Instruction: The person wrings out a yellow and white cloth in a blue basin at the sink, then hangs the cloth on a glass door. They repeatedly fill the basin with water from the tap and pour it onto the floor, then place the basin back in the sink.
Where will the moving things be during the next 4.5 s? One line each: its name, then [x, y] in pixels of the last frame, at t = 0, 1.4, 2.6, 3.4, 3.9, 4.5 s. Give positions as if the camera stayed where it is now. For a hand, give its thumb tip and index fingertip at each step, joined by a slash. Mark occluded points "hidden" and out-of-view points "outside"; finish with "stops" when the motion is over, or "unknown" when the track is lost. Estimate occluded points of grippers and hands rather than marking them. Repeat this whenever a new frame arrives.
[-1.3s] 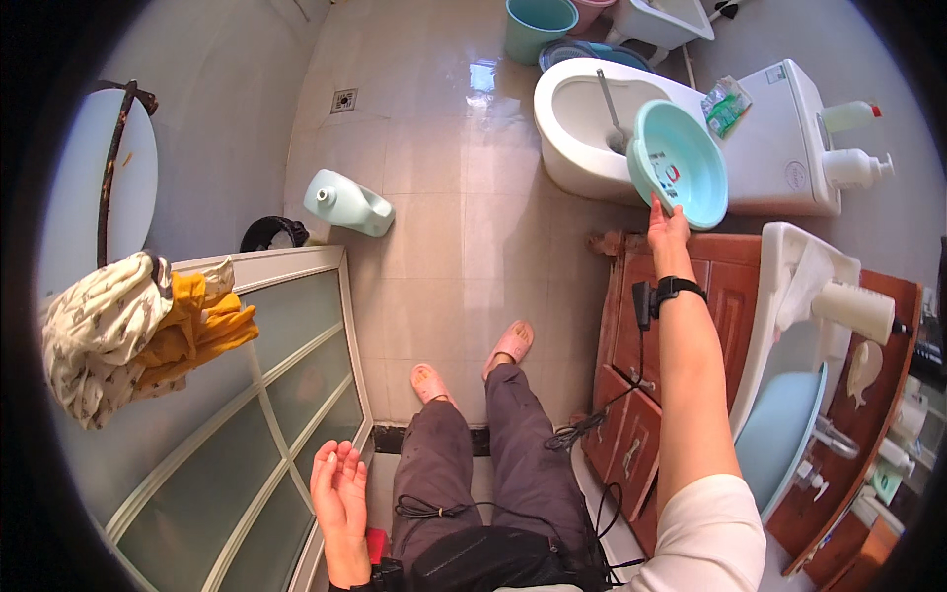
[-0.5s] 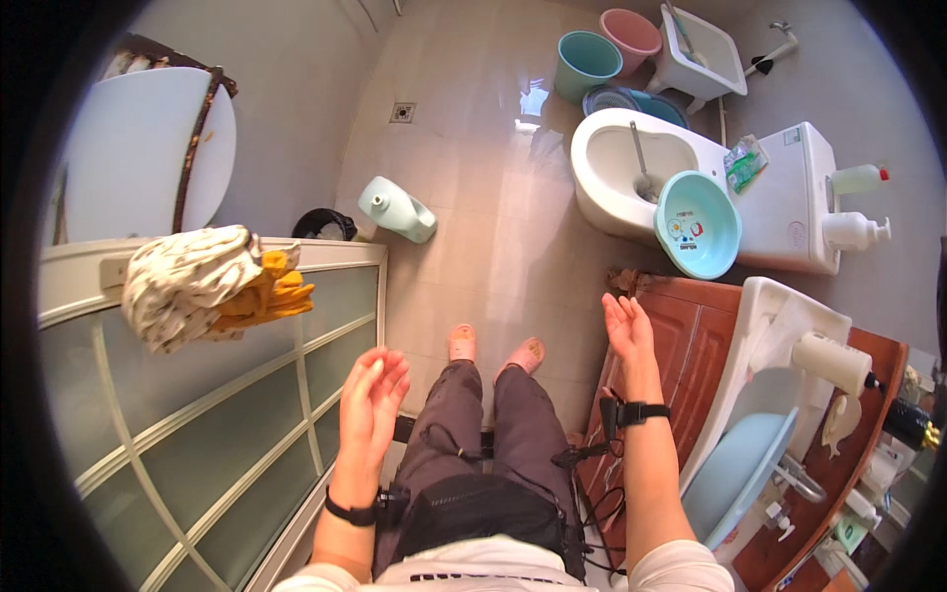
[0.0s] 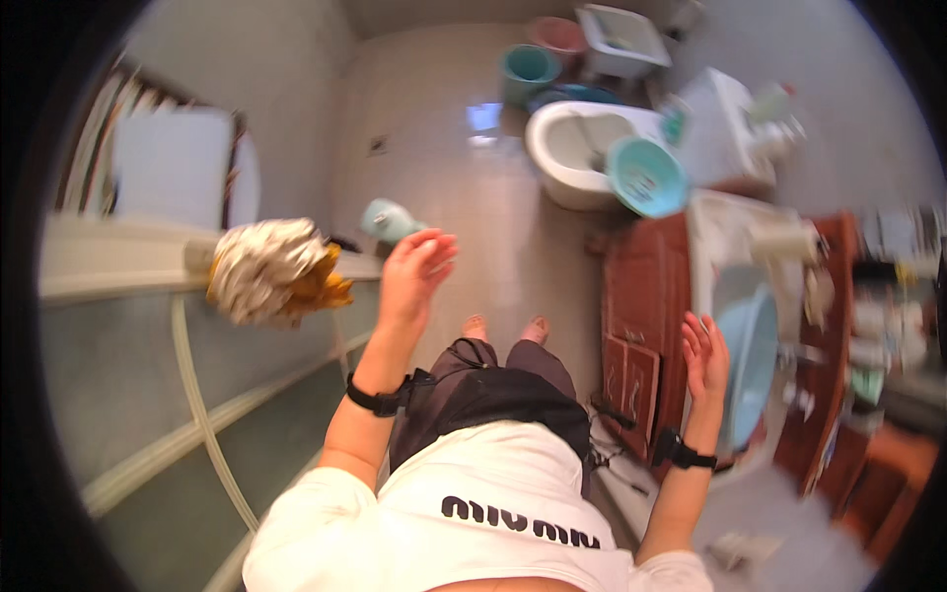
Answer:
large light blue basin: [744, 355] [744, 355] [737, 379] [663, 394] [549, 336] [495, 320]
left hand: [429, 244]/[435, 234] [529, 259]/[525, 238] [512, 290]/[512, 277] [560, 336]/[565, 335] [471, 349]/[473, 328] [439, 329]/[437, 313]
right hand: [712, 324]/[701, 314] [786, 368]/[778, 371] [719, 446]/[720, 441] [644, 487]/[646, 473] [554, 417]/[554, 407] [507, 384]/[509, 374]

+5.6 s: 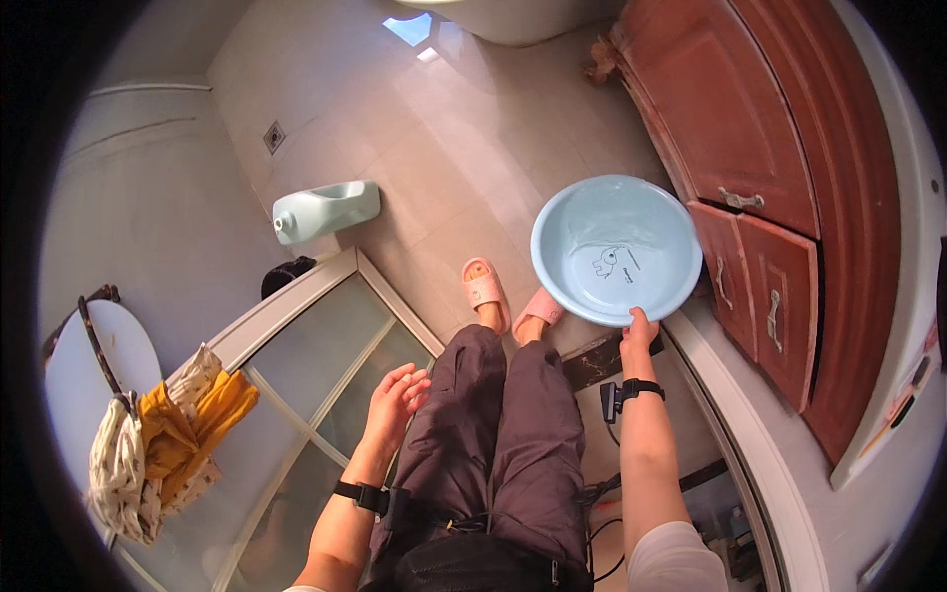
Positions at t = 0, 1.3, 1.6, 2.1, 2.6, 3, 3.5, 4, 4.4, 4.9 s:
large light blue basin: [616, 250] [597, 244] [578, 193] [485, 169] [573, 199] [637, 250] [614, 267] [585, 245] [590, 184] [591, 143]
left hand: [407, 376]/[413, 367] [394, 391]/[403, 381] [392, 400]/[402, 388] [390, 406]/[398, 394] [400, 440]/[408, 425] [410, 441]/[418, 428] [414, 440]/[422, 427] [412, 442]/[420, 428] [395, 437]/[403, 423] [426, 434]/[436, 415]
right hand: [631, 308]/[640, 303] [634, 310]/[646, 292] [611, 237]/[623, 231] [561, 207]/[569, 193] [661, 229]/[662, 210] [703, 273]/[707, 255] [669, 285]/[674, 251] [658, 263]/[659, 243] [681, 219]/[685, 199] [688, 172]/[686, 158]

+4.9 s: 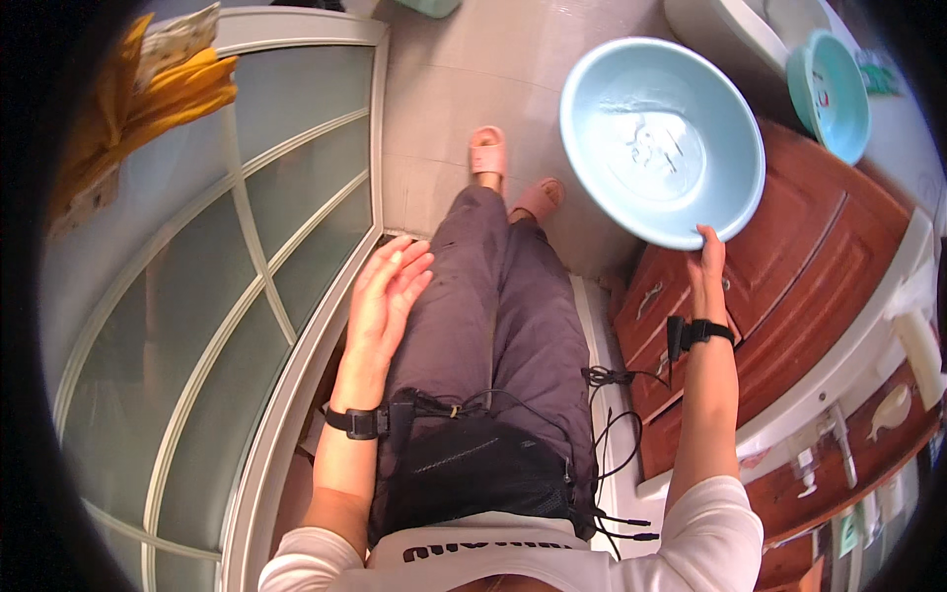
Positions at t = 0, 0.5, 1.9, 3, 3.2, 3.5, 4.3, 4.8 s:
large light blue basin: [661, 144] [649, 151] [566, 102] [622, 85] [630, 99] [660, 65] [808, 417] [815, 410]
left hand: [393, 254]/[406, 239] [327, 231]/[341, 214] [374, 273]/[384, 257] [332, 249]/[344, 232] [315, 230]/[328, 209] [244, 165]/[267, 133] unknown
right hand: [700, 225]/[704, 215] [701, 224]/[707, 212] [628, 159]/[637, 156] [661, 84]/[659, 92] [684, 114]/[681, 121] [787, 204]/[771, 191] [741, 490]/[740, 477] [802, 479]/[797, 468]

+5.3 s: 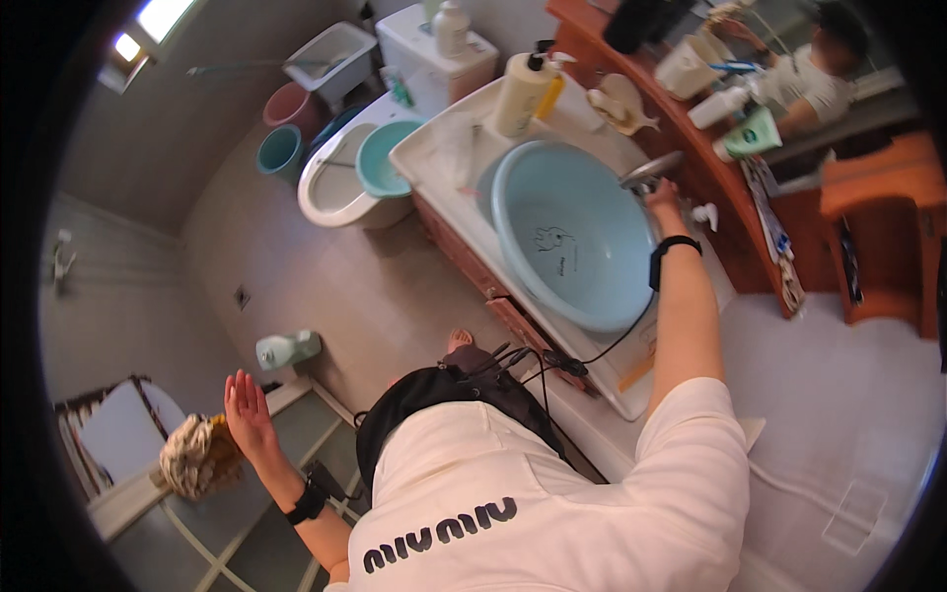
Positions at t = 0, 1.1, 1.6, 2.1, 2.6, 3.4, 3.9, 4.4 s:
large light blue basin: [574, 235] [574, 235] [558, 240] [559, 237] [557, 237] [560, 261] [560, 253] [563, 240]
left hand: [229, 391]/[229, 375] [224, 359]/[227, 344] [225, 374]/[230, 363] [218, 370]/[223, 361] [225, 297]/[233, 289] [259, 251]/[270, 247] [250, 276]/[259, 267] [221, 389]/[222, 375]
right hand: [649, 190]/[660, 178] [635, 255]/[639, 242] [547, 293]/[570, 265] [552, 278]/[576, 257] [546, 282]/[563, 270] [559, 283]/[563, 268] [540, 282]/[559, 261] [535, 285]/[552, 254]

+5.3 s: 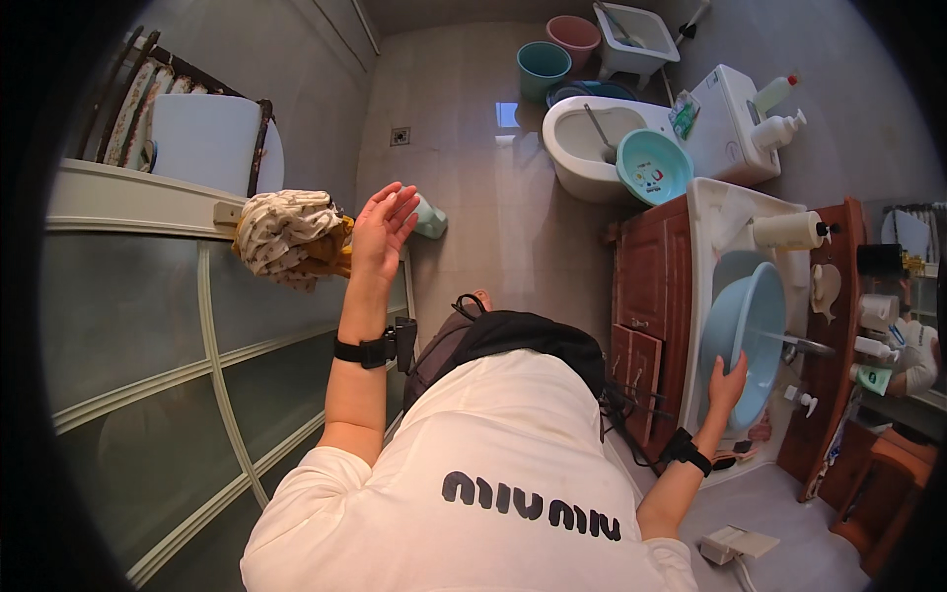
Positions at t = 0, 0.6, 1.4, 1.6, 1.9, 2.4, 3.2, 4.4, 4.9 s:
left hand: [390, 194]/[397, 185] [384, 191]/[389, 181] [426, 172]/[434, 161] [441, 186]/[446, 175] [431, 211]/[432, 197] [467, 226]/[469, 214] [457, 231]/[461, 220] [431, 240]/[433, 225] [481, 218]/[483, 205]
right hand: [721, 359]/[742, 351] [723, 359]/[743, 353] [782, 375]/[778, 373] [794, 378]/[788, 378] [797, 361]/[791, 364] [799, 360]/[801, 355] [803, 354]/[799, 350] [787, 351]/[797, 344] [770, 393]/[784, 398]

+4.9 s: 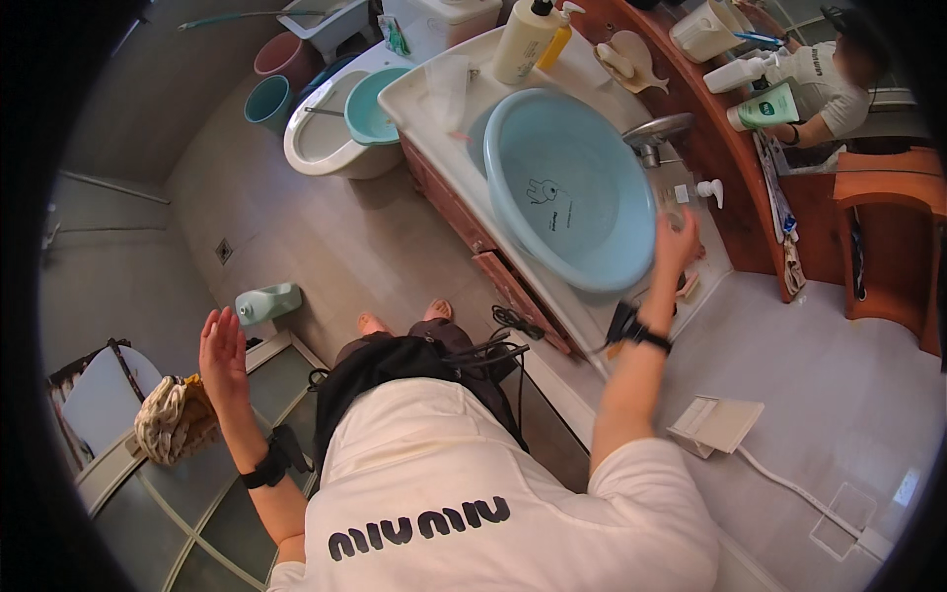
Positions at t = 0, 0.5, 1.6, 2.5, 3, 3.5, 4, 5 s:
large light blue basin: [568, 189] [565, 200] [336, 254] [320, 225] [291, 249] [349, 292] [307, 216] [256, 215]
left hand: [211, 329]/[215, 312] [218, 336]/[223, 323] [213, 367]/[216, 358] [262, 389]/[265, 384] [261, 382]/[265, 377] [260, 375]/[264, 369] [264, 385]/[268, 380] [200, 345]/[199, 337]
right hand: [656, 212]/[681, 205] [612, 279]/[614, 269] [403, 283]/[407, 271] [345, 241]/[350, 241] [333, 259]/[338, 258] [400, 305]/[406, 299] [323, 225]/[332, 225] [283, 198]/[295, 192]

